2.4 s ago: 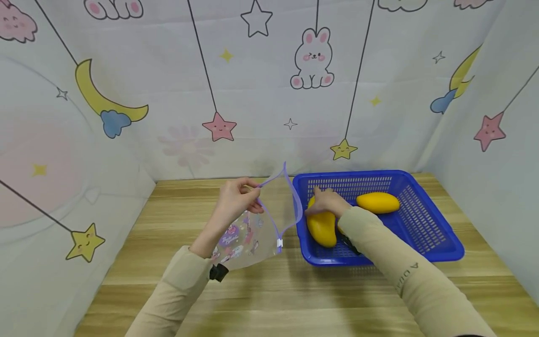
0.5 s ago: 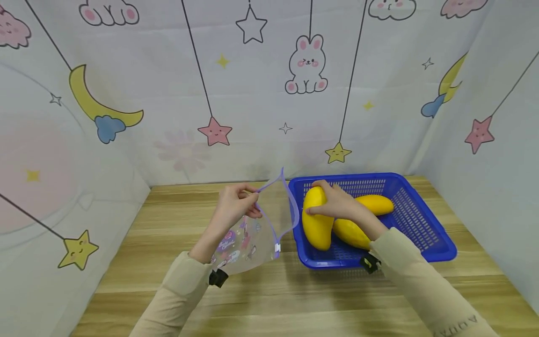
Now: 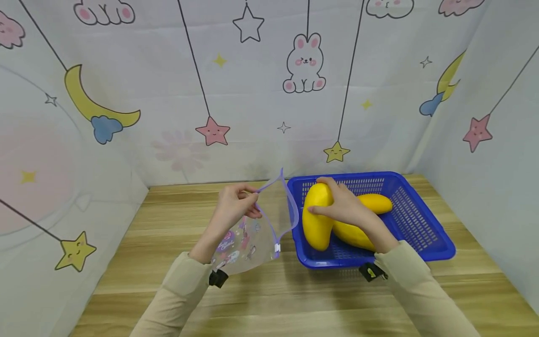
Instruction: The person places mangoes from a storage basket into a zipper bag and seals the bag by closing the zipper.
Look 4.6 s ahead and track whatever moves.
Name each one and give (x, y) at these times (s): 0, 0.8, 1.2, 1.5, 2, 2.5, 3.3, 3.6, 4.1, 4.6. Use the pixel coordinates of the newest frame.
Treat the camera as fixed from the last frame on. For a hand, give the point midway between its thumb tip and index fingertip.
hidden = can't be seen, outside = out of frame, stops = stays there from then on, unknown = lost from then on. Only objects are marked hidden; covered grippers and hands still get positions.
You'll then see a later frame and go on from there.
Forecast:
large yellow mango: (318, 216) (314, 204) (308, 196) (301, 192) (290, 194) (285, 202) (279, 211) (277, 214) (249, 230) (250, 230)
right hand: (309, 194) (307, 180) (302, 172) (296, 169) (286, 173) (279, 180) (275, 193) (275, 194) (284, 190) (300, 187)

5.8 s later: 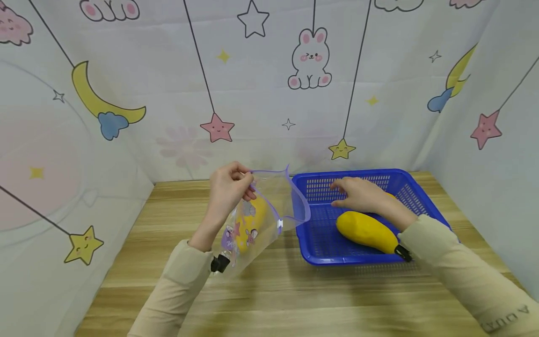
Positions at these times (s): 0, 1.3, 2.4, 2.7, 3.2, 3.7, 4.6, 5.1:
large yellow mango: (367, 231) (367, 231) (367, 234) (367, 234) (367, 233) (367, 231) (361, 226) (358, 224)
right hand: (325, 197) (333, 220) (337, 227) (337, 228) (339, 226) (339, 222) (338, 214) (338, 211)

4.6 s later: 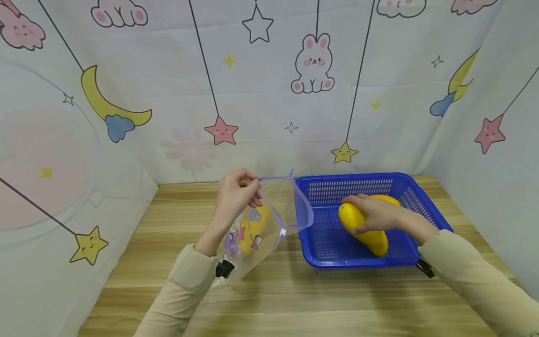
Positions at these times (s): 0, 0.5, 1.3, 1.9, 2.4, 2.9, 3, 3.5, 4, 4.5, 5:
large yellow mango: (364, 228) (361, 226) (354, 216) (352, 207) (349, 201) (343, 192) (342, 190) (332, 184) (317, 183) (303, 191) (292, 199)
right hand: (341, 217) (341, 213) (340, 202) (341, 194) (341, 187) (337, 178) (336, 176) (328, 168) (315, 169) (300, 175) (288, 180)

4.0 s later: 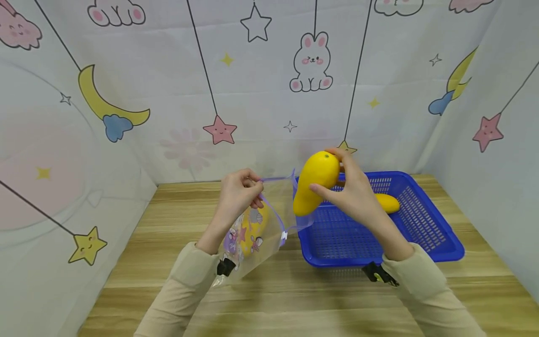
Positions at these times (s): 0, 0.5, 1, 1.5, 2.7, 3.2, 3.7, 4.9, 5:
large yellow mango: (316, 182) (302, 190) (291, 198) (287, 205) (273, 225) stops
right hand: (313, 168) (298, 174) (287, 180) (282, 187) (281, 209) (277, 213) (297, 200) (333, 188) (334, 188)

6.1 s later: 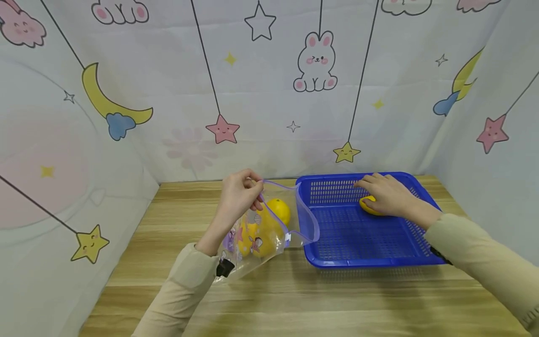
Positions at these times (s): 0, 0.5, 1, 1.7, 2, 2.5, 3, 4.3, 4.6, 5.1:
small yellow mango: (378, 206) (378, 206) (378, 206) (377, 205) (376, 205) (375, 206) (374, 205) (375, 206) (373, 205) (367, 207)
right hand: (352, 194) (354, 197) (355, 198) (358, 203) (359, 206) (361, 206) (362, 205) (361, 206) (360, 204) (352, 204)

